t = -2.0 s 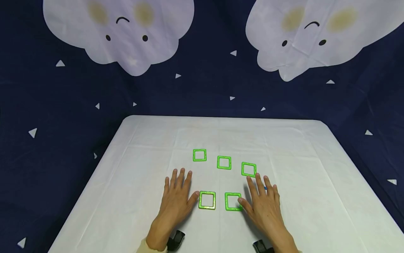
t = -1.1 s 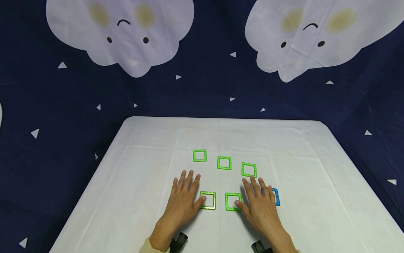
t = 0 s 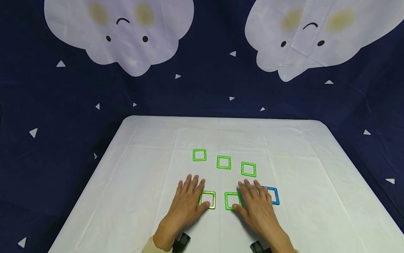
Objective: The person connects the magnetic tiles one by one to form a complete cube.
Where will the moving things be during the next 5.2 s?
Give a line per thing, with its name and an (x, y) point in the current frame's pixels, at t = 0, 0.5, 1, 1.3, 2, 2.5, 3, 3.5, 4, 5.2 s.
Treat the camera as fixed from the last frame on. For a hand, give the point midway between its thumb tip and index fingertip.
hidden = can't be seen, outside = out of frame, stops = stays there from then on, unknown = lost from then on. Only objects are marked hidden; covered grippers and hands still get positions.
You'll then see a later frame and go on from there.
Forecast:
green square magnetic tile: (207, 200) (207, 200) (207, 200) (207, 200) (208, 200) (208, 199) (207, 199) (207, 200) (208, 200) (216, 201)
green square magnetic tile: (234, 201) (234, 201) (234, 201) (234, 201) (233, 201) (233, 201) (234, 201) (236, 201) (234, 199) (233, 188)
left hand: (207, 192) (208, 195) (207, 198) (206, 199) (206, 199) (204, 199) (203, 200) (203, 199) (204, 199) (213, 201)

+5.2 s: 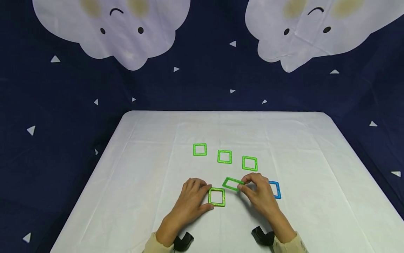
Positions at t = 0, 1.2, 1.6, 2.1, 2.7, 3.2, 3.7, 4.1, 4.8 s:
green square magnetic tile: (233, 184) (222, 184) stops
left hand: (213, 196) (216, 199) (215, 200) (215, 200) (214, 196) (213, 183) (217, 180) (219, 182) (216, 184)
right hand: (241, 186) (229, 183) (228, 185) (229, 185) (229, 185) (229, 186) (229, 186) (229, 185) (231, 181)

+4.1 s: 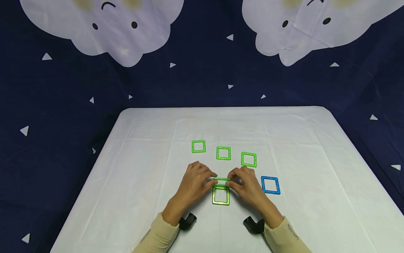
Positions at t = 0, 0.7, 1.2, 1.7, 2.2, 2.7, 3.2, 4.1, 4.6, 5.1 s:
green square magnetic tile: (222, 182) (220, 183) (217, 184) stops
left hand: (217, 180) (215, 182) (212, 186) stops
right hand: (227, 183) (229, 178) (234, 175) (241, 170) (256, 154) (256, 152) (257, 157) stops

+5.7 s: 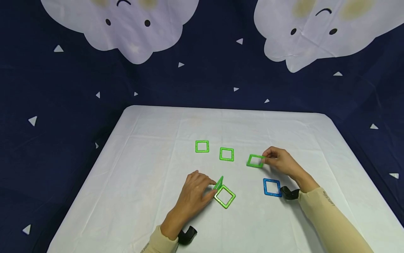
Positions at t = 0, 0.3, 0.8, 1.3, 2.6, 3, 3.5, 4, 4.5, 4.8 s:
green square magnetic tile: (256, 161) (256, 160) (256, 161) (248, 170) (237, 181) (234, 184) stops
right hand: (263, 159) (263, 158) (263, 161) (256, 171) (243, 184) (240, 187) (237, 190) stops

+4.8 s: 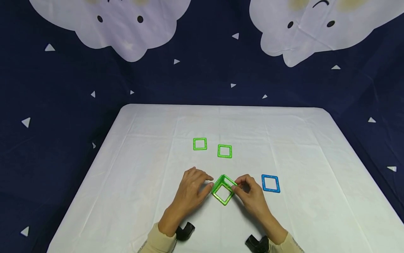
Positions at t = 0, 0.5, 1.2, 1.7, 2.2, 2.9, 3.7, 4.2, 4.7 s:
green square magnetic tile: (218, 184) (216, 186) (217, 189) (218, 191) (220, 194) (218, 196) stops
green square magnetic tile: (230, 183) (227, 182) (224, 180) (223, 179) (222, 180) (218, 180) stops
right hand: (234, 186) (233, 182) (230, 177) (229, 175) (227, 175) (221, 174) (231, 153) (231, 145) (231, 143)

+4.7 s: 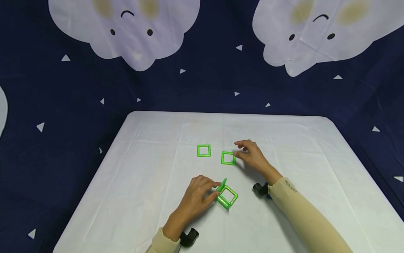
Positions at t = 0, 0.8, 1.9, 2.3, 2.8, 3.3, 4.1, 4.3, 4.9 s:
green square magnetic tile: (229, 158) (228, 158) (229, 159) (229, 159) (229, 160) (232, 159) (236, 167) (237, 170) (237, 181)
right hand: (235, 149) (234, 153) (233, 156) (233, 156) (235, 157) (238, 157) (244, 169) (244, 173) (244, 186)

